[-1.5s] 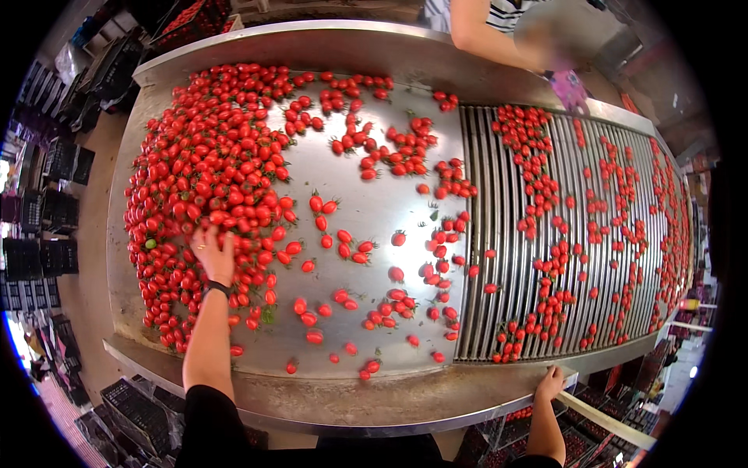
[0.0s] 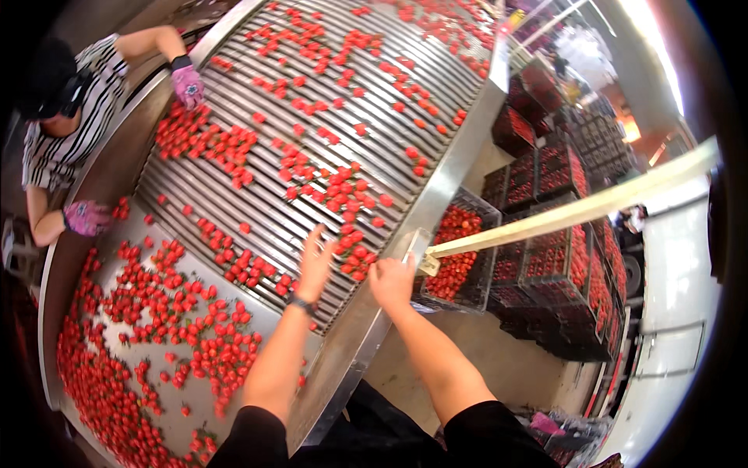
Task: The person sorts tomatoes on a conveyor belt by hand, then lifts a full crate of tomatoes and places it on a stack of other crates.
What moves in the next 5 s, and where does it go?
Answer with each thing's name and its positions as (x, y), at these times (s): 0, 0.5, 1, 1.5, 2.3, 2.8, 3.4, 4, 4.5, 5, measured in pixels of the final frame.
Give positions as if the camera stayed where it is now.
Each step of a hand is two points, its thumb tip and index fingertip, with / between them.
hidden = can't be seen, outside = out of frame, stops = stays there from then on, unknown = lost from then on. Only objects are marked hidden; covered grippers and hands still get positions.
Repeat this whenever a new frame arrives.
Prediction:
pile of red cherry tomatoes: (111, 386) (117, 412) (110, 385) stops
small bunch of red tomatoes: hidden hidden hidden hidden hidden hidden (404, 225) (368, 223) (354, 244) hidden
left hand: (331, 246)/(321, 232) (192, 426)/(183, 431) (229, 362)/(211, 357) (254, 334)/(235, 331) (240, 337)/(225, 327) (265, 345)/(260, 339) (227, 346)/(215, 338) (226, 349)/(214, 341) stops
right hand: (377, 267)/(382, 269) (394, 260)/(401, 263) (391, 265)/(399, 270) (379, 274)/(387, 277) (366, 287)/(371, 291) (364, 278)/(364, 272) (395, 229)/(400, 223) (365, 230)/(370, 217) (348, 246)/(358, 234) (324, 300)/(319, 281)

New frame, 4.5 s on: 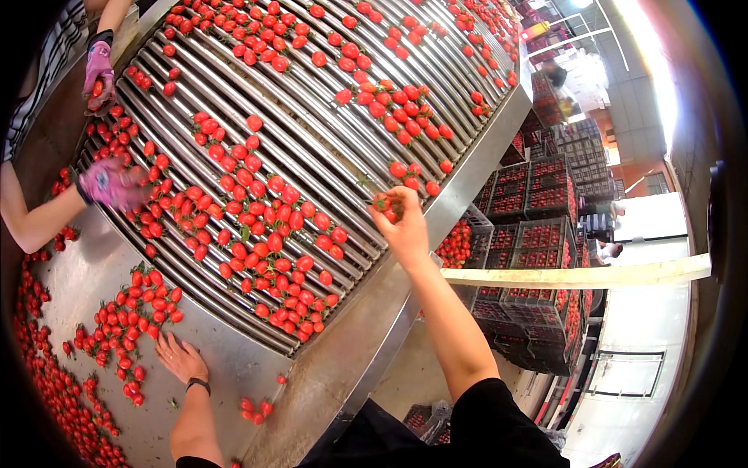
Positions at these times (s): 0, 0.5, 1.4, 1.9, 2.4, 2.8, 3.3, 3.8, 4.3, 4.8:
left hand: (180, 344)/(165, 334) (179, 347)/(164, 337) (178, 346)/(164, 337) (177, 346)/(163, 337) (177, 348)/(163, 339) (177, 350)/(162, 341) (176, 354)/(162, 345) (175, 356)/(162, 348) stops
right hand: (377, 209)/(394, 193) (334, 285)/(329, 257) (300, 255)/(281, 235) (316, 306)/(316, 294) (313, 315)/(313, 311) (310, 316)/(308, 310) (332, 296)/(333, 290) (327, 297)/(342, 278) (327, 301)/(338, 285) (388, 284)/(395, 265)

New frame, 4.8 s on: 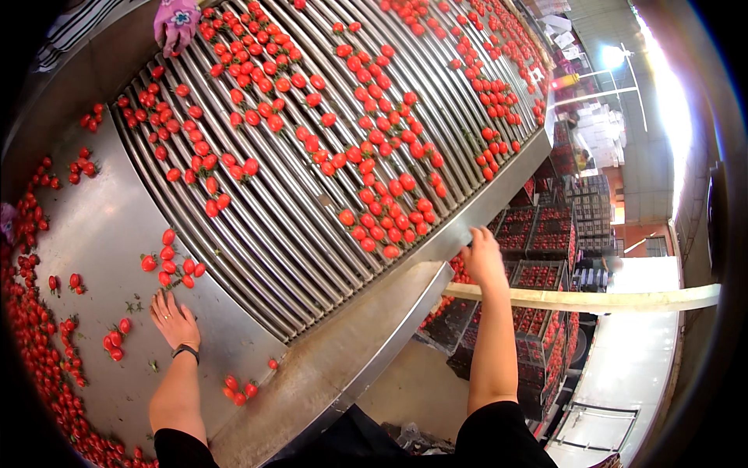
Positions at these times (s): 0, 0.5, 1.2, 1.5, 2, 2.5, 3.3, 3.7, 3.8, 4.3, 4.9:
left hand: (179, 308)/(165, 294) (183, 311)/(169, 298) (181, 314)/(168, 303) (169, 315)/(155, 306) (206, 288)/(196, 269) (129, 347)/(117, 340) (69, 380)/(63, 381) (51, 362)/(42, 363) (48, 355)/(41, 358) (159, 313)/(142, 291) (208, 336)/(192, 324)
right hand: (462, 247)/(470, 228) (344, 198)/(348, 175) (384, 281)/(387, 275) (382, 283)/(385, 283) (378, 279)/(381, 284) (383, 267)/(384, 274) (394, 255)/(396, 261) (384, 265)/(387, 275) (381, 267)/(385, 278) (361, 283)/(366, 290) (344, 291)/(352, 298)

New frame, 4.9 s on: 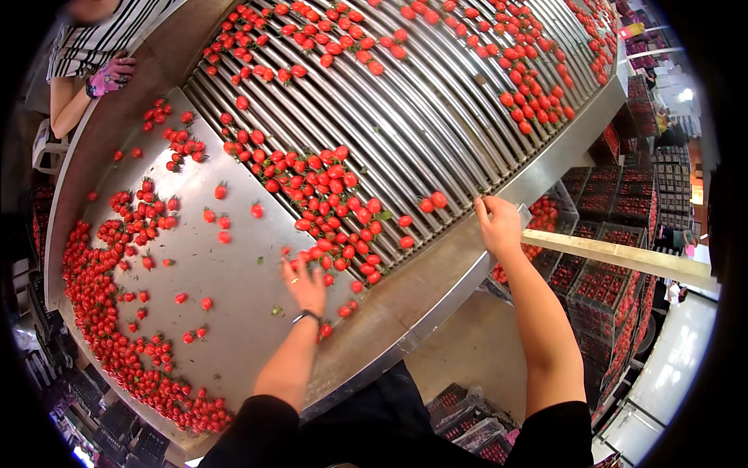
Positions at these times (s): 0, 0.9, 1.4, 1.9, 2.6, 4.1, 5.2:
handful of red tomatoes with leaves: hidden hidden (266, 152) (297, 219) (354, 241) (328, 148) (403, 185)
left hand: (315, 269)/(297, 257) (318, 163)/(314, 153) (277, 151)/(268, 150) (300, 207)/(298, 203) (361, 240)/(358, 226) (338, 147)/(333, 141) (397, 166)/(411, 169)
right hand: (478, 200)/(485, 210) (469, 209)/(475, 217) (465, 211)/(471, 218) (456, 211)/(462, 219) (445, 219)/(451, 228) (410, 243)/(418, 251) (389, 255)/(396, 261)

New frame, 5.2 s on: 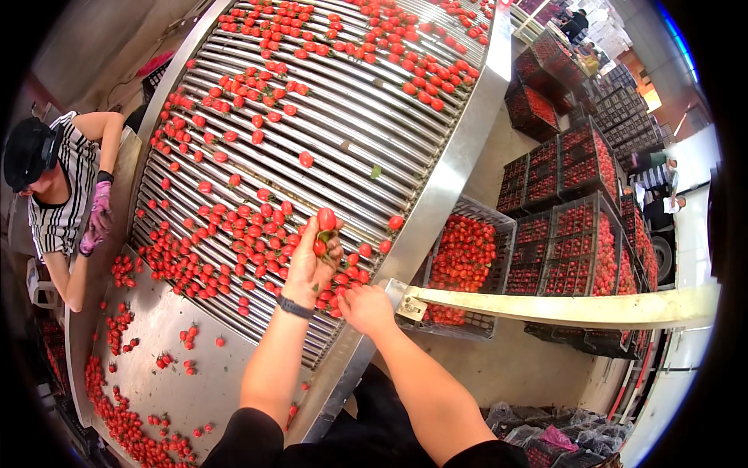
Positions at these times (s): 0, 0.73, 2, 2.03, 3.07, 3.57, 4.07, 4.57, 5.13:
pile of red cherry tomatoes: (123, 421) (123, 421) (123, 421) (123, 421) (151, 458) outside outside (139, 420) (109, 406)
handful of red tomatoes with leaves: (325, 234) (437, 257) hidden hidden hidden hidden hidden hidden hidden
left hand: (311, 219)/(329, 216) (424, 263)/(419, 245) (222, 440)/(216, 443) (222, 439)/(217, 443) (209, 447)/(204, 453) outside (179, 463)/(172, 465) (183, 428)/(173, 425) (133, 427)/(128, 428)
right hand: (341, 300)/(352, 303) (327, 303)/(327, 300) (341, 316)/(350, 316) (342, 315)/(352, 315) (359, 295)/(371, 304) (283, 332)/(276, 319) (153, 458)/(144, 455) (153, 413)/(145, 406) (125, 418)/(119, 418)

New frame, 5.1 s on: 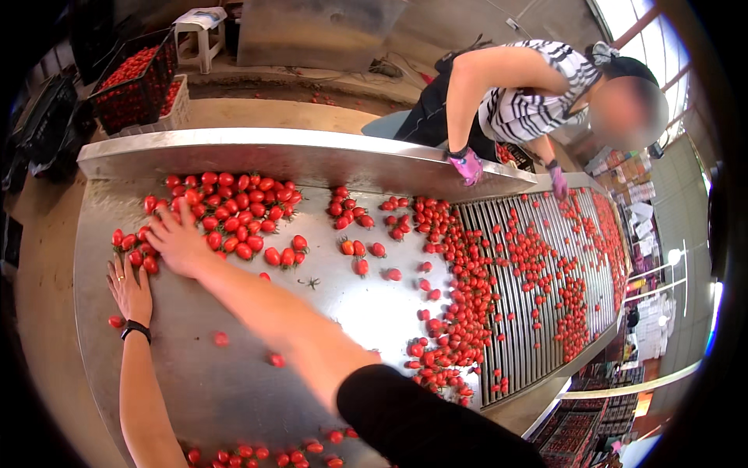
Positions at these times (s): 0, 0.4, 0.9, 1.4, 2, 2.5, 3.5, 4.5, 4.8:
pile of red cherry tomatoes: (222, 216) (296, 226) (418, 312) stops
left hand: (137, 270)/(120, 255) (249, 246)/(246, 228) (130, 269)/(116, 250) (212, 239)/(204, 222) (159, 433)/(141, 430) (300, 444)/(270, 444) (388, 422)/(374, 413) (357, 332)/(351, 326) (354, 324)/(353, 317)
right hand: (161, 251)/(147, 232) (267, 243)/(254, 216) (272, 225)/(257, 214) (210, 213)/(195, 198) (282, 356)/(272, 335) (272, 457)/(253, 454) (486, 418)/(485, 411) (484, 410)/(483, 416) (485, 410)/(484, 415)

